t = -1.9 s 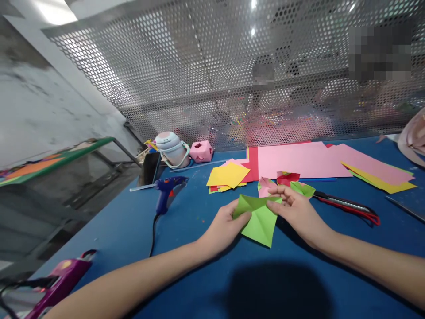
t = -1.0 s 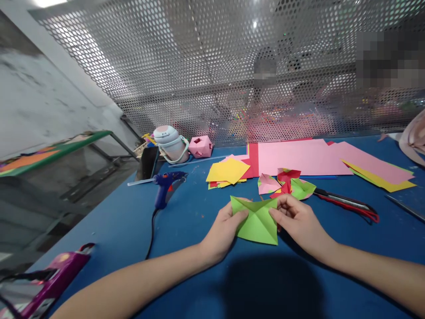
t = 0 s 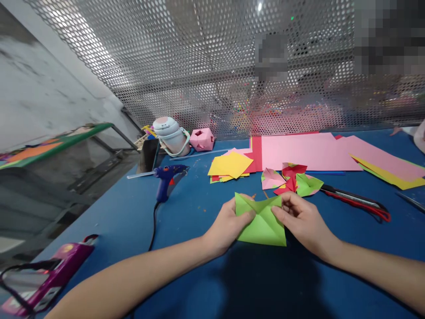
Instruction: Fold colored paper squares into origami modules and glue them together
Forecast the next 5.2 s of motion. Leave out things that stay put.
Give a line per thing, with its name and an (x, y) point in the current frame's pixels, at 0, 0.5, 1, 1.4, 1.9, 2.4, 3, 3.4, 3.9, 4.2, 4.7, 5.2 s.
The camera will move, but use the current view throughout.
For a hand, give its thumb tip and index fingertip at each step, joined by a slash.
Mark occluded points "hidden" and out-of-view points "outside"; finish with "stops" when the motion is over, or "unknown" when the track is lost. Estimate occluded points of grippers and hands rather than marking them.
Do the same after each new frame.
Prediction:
green origami paper square: (262, 222) (261, 222) (264, 232) (266, 240) (266, 239) (267, 236) (268, 234) (267, 231) (268, 236) (270, 239) (266, 244) (262, 234)
left hand: (259, 212)/(254, 207) (260, 213)/(254, 206) (259, 213)/(269, 216) (267, 220)/(271, 226) (268, 218)/(265, 226) (266, 218)/(265, 226) (257, 223)/(271, 224) (254, 226)/(272, 226) (254, 232)/(270, 225) (266, 228)/(273, 223) (269, 219)/(274, 224) (265, 212)/(272, 219)
right hand: (272, 208)/(279, 214) (270, 209)/(274, 214) (269, 211)/(271, 216) (264, 217)/(271, 221) (269, 219)/(269, 220) (273, 216)/(271, 219) (278, 218)/(266, 223) (279, 224)/(266, 228) (277, 222)/(264, 225) (274, 221)/(265, 220) (269, 221)/(265, 223) (271, 220)/(271, 218)

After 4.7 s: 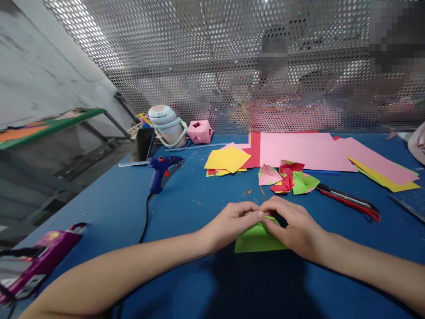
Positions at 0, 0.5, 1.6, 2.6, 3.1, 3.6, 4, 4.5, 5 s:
green origami paper square: (260, 238) (256, 229) (257, 229) (260, 231) (260, 224) (258, 222) (260, 221) (261, 226) (260, 231)
left hand: (264, 214)/(269, 219) (261, 207)/(267, 215) (258, 212)/(264, 211) (260, 215)/(267, 214) (254, 217)/(265, 210) (244, 211)/(262, 206) (256, 209)/(265, 210) (256, 213)/(266, 211) (259, 217)/(266, 216)
right hand: (264, 217)/(260, 218) (266, 215)/(266, 214) (267, 213)/(264, 218) (268, 212)/(266, 220) (271, 208)/(265, 214) (273, 206)/(265, 211) (273, 205)/(266, 212) (272, 209)/(266, 216) (272, 210)/(264, 216)

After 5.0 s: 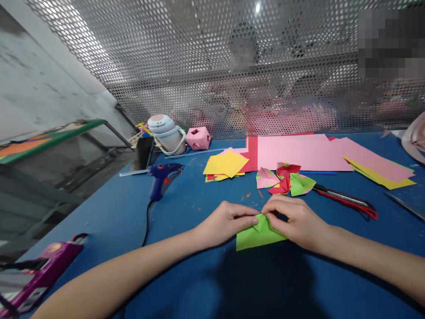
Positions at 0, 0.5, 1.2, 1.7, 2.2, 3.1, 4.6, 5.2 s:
green origami paper square: (259, 234) (259, 238) (259, 236) (259, 232) (257, 235) (257, 234) (261, 221) (260, 222)
left hand: (257, 220)/(265, 218) (258, 221)/(263, 224) (253, 219)/(257, 224) (257, 212)/(252, 218) (258, 212)/(267, 221) (257, 211)/(262, 227) (248, 219)/(263, 209) (254, 208)/(261, 208)
right hand: (269, 212)/(262, 219) (262, 216)/(260, 222) (266, 213)/(261, 221) (266, 209)/(266, 217) (265, 211)/(265, 220) (265, 212)/(265, 220) (272, 203)/(270, 210) (271, 209)/(270, 214)

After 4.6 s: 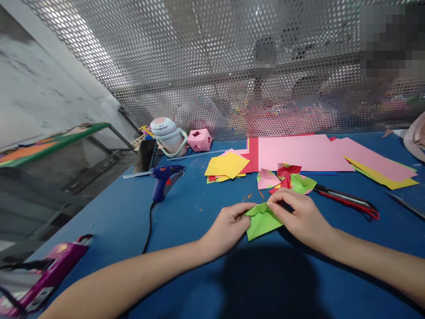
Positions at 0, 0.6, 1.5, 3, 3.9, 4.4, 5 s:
green origami paper square: (262, 222) (261, 222) (262, 234) (262, 215) (261, 224) stops
left hand: (250, 220)/(264, 209) (255, 208)/(262, 209) (257, 219)/(263, 223) (256, 206)/(248, 208) (256, 209)/(248, 210) (256, 211)/(248, 212) (253, 212)/(247, 212)
right hand: (273, 204)/(271, 211) (272, 210)/(271, 214) (267, 216)/(266, 224) (264, 206)/(266, 205) (268, 209)/(268, 216) (264, 208)/(267, 209) (266, 212)/(262, 217)

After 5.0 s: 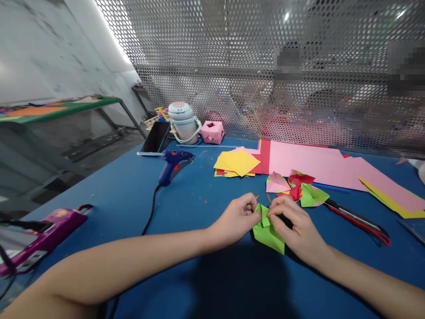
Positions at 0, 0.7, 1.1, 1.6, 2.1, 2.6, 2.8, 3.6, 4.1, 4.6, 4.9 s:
green origami paper square: (267, 229) (271, 234) (269, 232) (267, 232) (269, 230) (269, 233) (269, 233) (268, 217) (268, 221) stops
left hand: (260, 215)/(254, 213) (267, 225)/(271, 219) (269, 219)/(266, 228) (270, 216)/(270, 226) (269, 219)/(267, 228) (268, 217)/(268, 226) (267, 213)/(269, 221) (262, 210)/(259, 214) (272, 213)/(265, 217) (269, 209)/(265, 221) (268, 210)/(266, 223)
right hand: (275, 217)/(270, 222) (275, 216)/(268, 215) (276, 216)/(269, 214) (271, 221)/(269, 215) (275, 217)/(269, 214) (274, 216)/(269, 216) (273, 217)/(269, 219) (274, 220)/(271, 215) (278, 214)/(276, 216) (276, 221)/(272, 217) (280, 218)/(279, 226)

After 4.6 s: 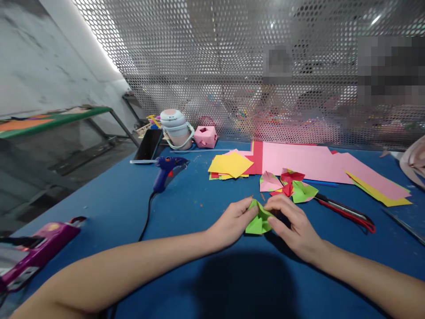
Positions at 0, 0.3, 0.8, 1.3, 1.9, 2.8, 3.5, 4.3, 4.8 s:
left hand: (262, 207)/(259, 219) (261, 208)/(260, 221) (261, 208)/(260, 221) (260, 212)/(266, 216) (261, 210)/(266, 217) (262, 211)/(259, 224) (261, 213)/(258, 217) (261, 207)/(271, 204) (263, 209)/(267, 221)
right hand: (269, 218)/(265, 214) (273, 215)/(272, 223) (268, 217)/(266, 217) (268, 213)/(265, 214) (268, 214)/(264, 214) (266, 215)/(264, 218) (268, 213)/(265, 207) (268, 207)/(267, 214) (268, 209)/(268, 216)

